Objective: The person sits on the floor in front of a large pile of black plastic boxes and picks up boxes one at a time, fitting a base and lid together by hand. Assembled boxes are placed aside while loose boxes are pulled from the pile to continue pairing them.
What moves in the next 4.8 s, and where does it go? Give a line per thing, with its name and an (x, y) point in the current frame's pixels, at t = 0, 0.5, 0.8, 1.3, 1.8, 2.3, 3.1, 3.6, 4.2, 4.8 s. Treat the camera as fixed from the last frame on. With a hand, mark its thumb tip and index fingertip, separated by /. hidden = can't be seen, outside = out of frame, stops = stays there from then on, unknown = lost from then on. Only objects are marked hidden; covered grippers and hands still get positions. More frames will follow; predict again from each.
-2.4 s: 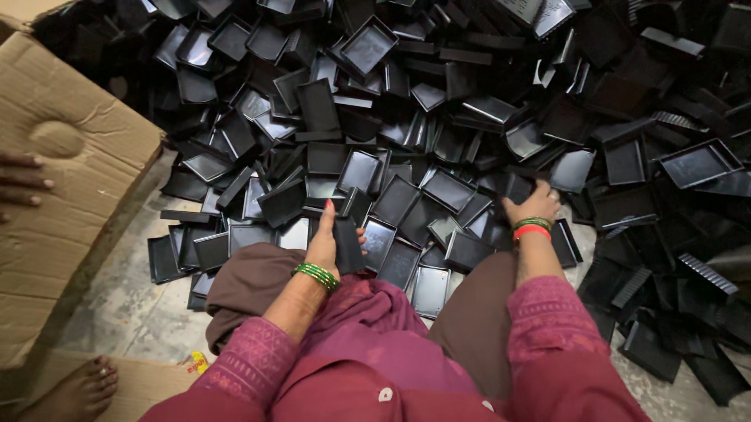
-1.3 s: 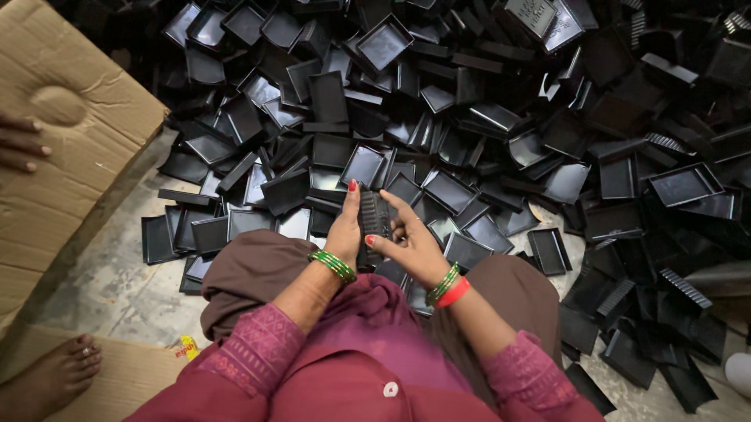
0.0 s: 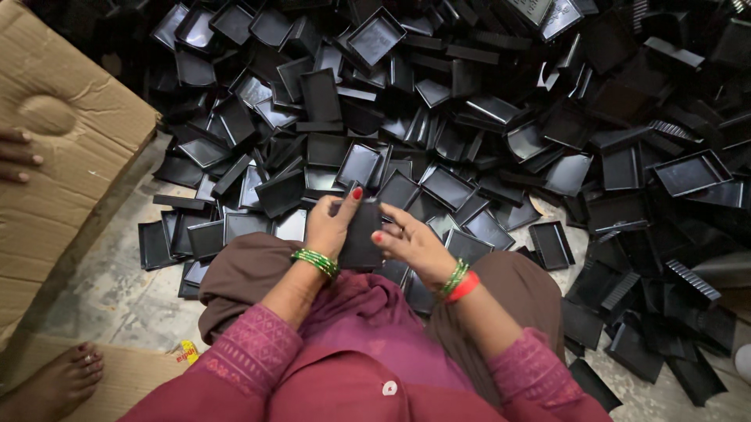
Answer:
black plastic box lid: (361, 232) (373, 221) (99, 39) hidden hidden hidden hidden hidden hidden hidden
black ribbed box base: (367, 232) (373, 224) (102, 42) hidden hidden hidden hidden hidden hidden hidden
black plastic box lid: (397, 195) (397, 195) (397, 195) (397, 195) (397, 195) (387, 205) (366, 201) (391, 206) (397, 201) (343, 230)
black ribbed box base: hidden hidden hidden hidden (428, 214) (415, 202) (381, 204) (393, 210) (397, 202) (342, 235)
left hand: (358, 192)/(351, 208) (372, 222)/(359, 231) (140, 103)/(128, 92) (383, 163)/(362, 148) (382, 210)/(372, 204) (384, 198)/(373, 195) (369, 172)/(381, 181) (391, 185)/(386, 172) (388, 187)/(386, 174) (346, 205)/(327, 220)
right hand: (378, 237)/(372, 207) (393, 224)/(388, 216) (388, 243)/(373, 215) (396, 235)/(423, 194) (427, 198)/(449, 183) (401, 192)/(425, 187) (372, 218)/(379, 178) (402, 178)/(392, 173) (413, 174)/(399, 166) (353, 234)/(350, 219)

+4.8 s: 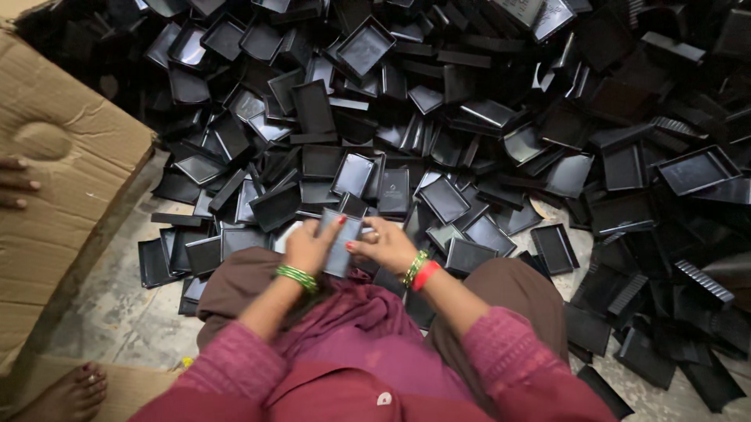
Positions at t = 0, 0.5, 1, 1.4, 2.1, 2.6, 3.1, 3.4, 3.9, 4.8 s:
black plastic box base: (554, 249) (554, 249) (554, 249) (548, 244) (389, 228) (398, 227) (404, 224) (393, 221) (355, 237) hidden
black plastic box lid: (368, 249) (368, 249) (368, 249) (377, 241) (371, 219) (385, 222) (392, 217) (384, 218) (350, 236) hidden
left hand: (344, 215)/(326, 230) (124, 50)/(130, 57) (377, 264)/(366, 242) (385, 263)/(365, 226) (387, 225)/(379, 203) (399, 218)/(382, 197) (402, 215)/(391, 189) (388, 207)/(383, 190) (334, 191)/(321, 208) (408, 314)/(432, 289)
right hand: (352, 244)/(349, 229) (367, 252)/(344, 240) (411, 232)/(410, 197) (537, 246)/(573, 243) (389, 216)/(386, 187) (406, 199)/(397, 180) (410, 198)/(402, 175) (408, 197)/(396, 176) (364, 241)/(359, 218) (454, 279)/(486, 208)

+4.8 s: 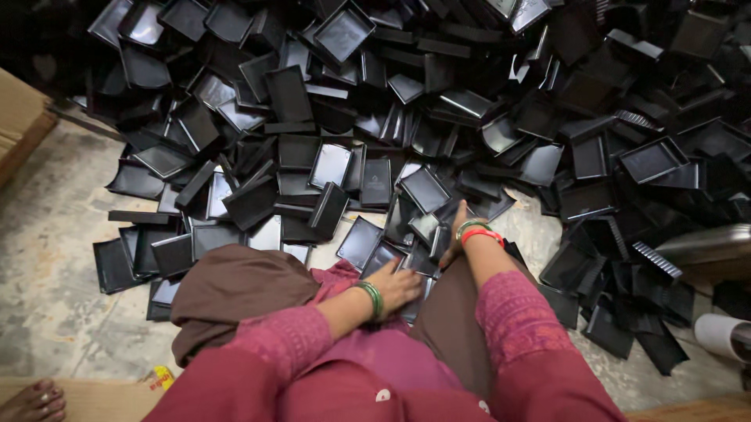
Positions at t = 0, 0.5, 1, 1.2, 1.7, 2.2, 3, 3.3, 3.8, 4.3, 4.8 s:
black plastic box half: hidden (421, 198) (564, 221) (611, 260) (746, 347) outside (521, 347) (456, 329) hidden hidden hidden
left hand: (390, 304)/(412, 278) (379, 271)/(386, 237) (395, 305)/(421, 260) (394, 334)/(432, 302) (425, 276)/(425, 266) (548, 334)/(574, 258) (385, 275)/(384, 266) (416, 260)/(417, 263) (391, 353)/(396, 316) (419, 287)/(419, 275) (396, 205)/(395, 203)
right hand: (434, 268)/(462, 198) (417, 219)/(444, 187) (575, 205)/(550, 201) (626, 256)/(596, 242) outside outside (502, 309)/(496, 305) (447, 343)/(471, 339) (675, 298)/(664, 298) (620, 262)/(614, 269) (465, 217)/(482, 208)

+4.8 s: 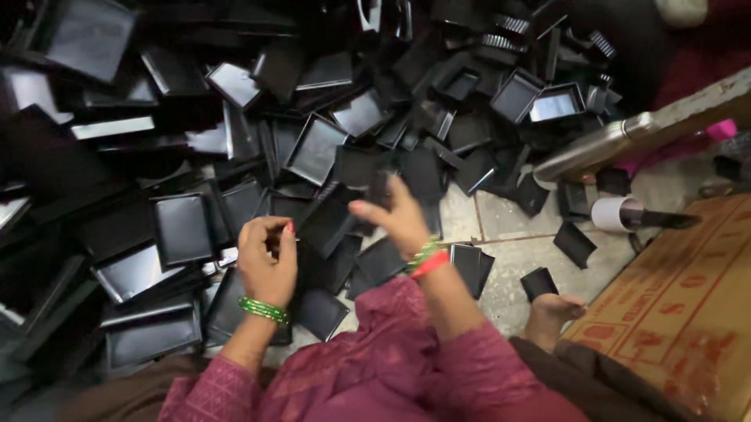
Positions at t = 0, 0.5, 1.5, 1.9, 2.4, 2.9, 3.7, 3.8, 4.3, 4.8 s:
black ribbed box base: hidden hidden (302, 231) (280, 230) (276, 243) (276, 242) (344, 253) (356, 262) (379, 340) (379, 340)
black plastic box lid: hidden hidden (370, 207) (301, 232) (284, 245) (285, 246) (346, 253) (359, 262) (378, 337) (378, 337)
black ribbed box base: hidden hidden hidden hidden hidden hidden hidden hidden (433, 157) (467, 179)
left hand: (291, 226)/(288, 224) (336, 240)/(328, 232) (324, 235)/(315, 221) (283, 208)/(290, 201) (235, 202)/(284, 202) (232, 207)/(286, 208) (346, 244)/(339, 250) (354, 262)/(348, 270) (347, 292)/(352, 281) (312, 256)/(317, 237)
right hand: (372, 203)/(385, 183) (506, 210)/(502, 233) (383, 214)/(378, 205) (314, 227)/(301, 211) (286, 244)/(299, 207) (281, 257)/(307, 206) (366, 208)/(371, 226) (369, 225)/(372, 238) (427, 165)/(441, 134) (459, 186)/(469, 167)

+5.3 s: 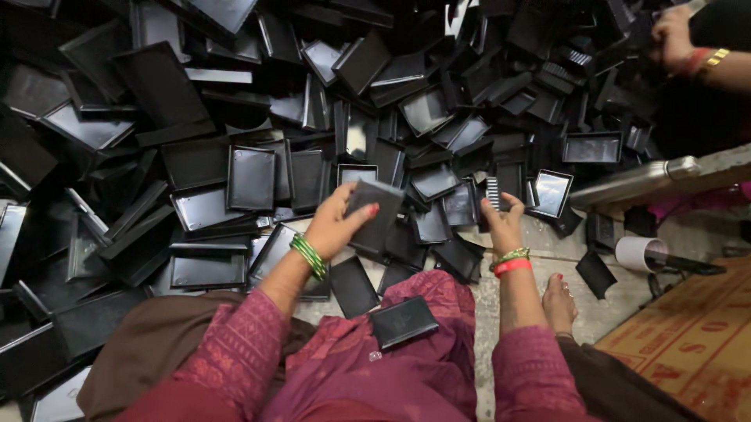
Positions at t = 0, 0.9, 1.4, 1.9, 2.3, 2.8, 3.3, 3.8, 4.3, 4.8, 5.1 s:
black ribbed box base: (402, 324) (402, 324) (402, 324) (402, 324) (406, 337) (414, 360) (435, 276) (434, 256) (370, 229) hidden hidden
black plastic box lid: (402, 321) (402, 321) (402, 321) (402, 321) (406, 335) (414, 358) (435, 274) (433, 253) (368, 227) hidden hidden
black ribbed box base: (494, 197) (369, 208) (367, 217) (387, 287) (404, 323) (411, 345) (436, 266) (436, 249) (370, 222) hidden hidden
black plastic box lid: (373, 216) (359, 208) (364, 217) (384, 285) (404, 320) (411, 341) (436, 263) (436, 247) (369, 220) hidden hidden
left hand: (370, 212)/(371, 197) (360, 192)/(363, 179) (345, 180)/(344, 197) (357, 222)/(333, 235) (334, 252)/(327, 245) (358, 269)/(354, 249) (370, 309)/(365, 274) (376, 294)/(364, 261) (392, 272)/(385, 252) (372, 260)/(367, 250) (379, 256)/(373, 253)
right hand: (481, 188)/(505, 177) (370, 204)/(385, 174) (373, 210)/(372, 204) (396, 286)/(393, 280) (410, 332)/(406, 312) (414, 368)/(403, 318) (443, 280)/(434, 250) (445, 244)/(434, 233) (358, 210)/(360, 199) unknown

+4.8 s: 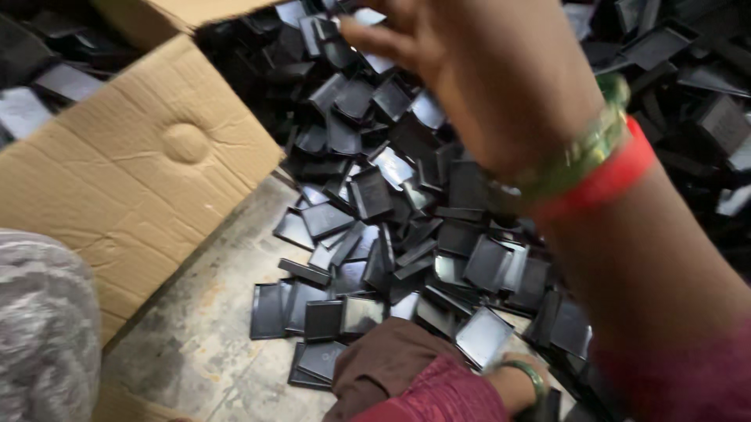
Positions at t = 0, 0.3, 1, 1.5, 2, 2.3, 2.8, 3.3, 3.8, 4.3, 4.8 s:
black ribbed box base: hidden hidden (545, 306) (533, 288) (569, 344) (562, 329) (574, 340) (572, 335) (571, 336) (581, 339) (581, 352)
black plastic box lid: hidden hidden (529, 414) (524, 413) (606, 359) (588, 340) (593, 346) (595, 341) (593, 342) (600, 343) (597, 356)
glossy black plastic tray: hidden hidden (642, 329) (668, 334) stops
left hand: (548, 391)/(540, 377) (547, 389)/(537, 382) (558, 328)/(536, 303) (550, 313)/(516, 277) (581, 346)/(565, 333) (570, 332)/(565, 324) (577, 338)/(572, 328) (576, 333)/(583, 332) (573, 335)/(577, 331) (581, 340)/(575, 320) (585, 355)/(578, 339)
right hand: (415, 40)/outside (564, 291)/(551, 268) (619, 328)/(635, 333) (535, 398)/(535, 389) (613, 325)/(618, 321) (600, 327)/(590, 303) (603, 325)/(596, 306) (595, 318)/(593, 302) (592, 319)/(595, 303) (599, 322)/(607, 300) (623, 332)/(594, 325)

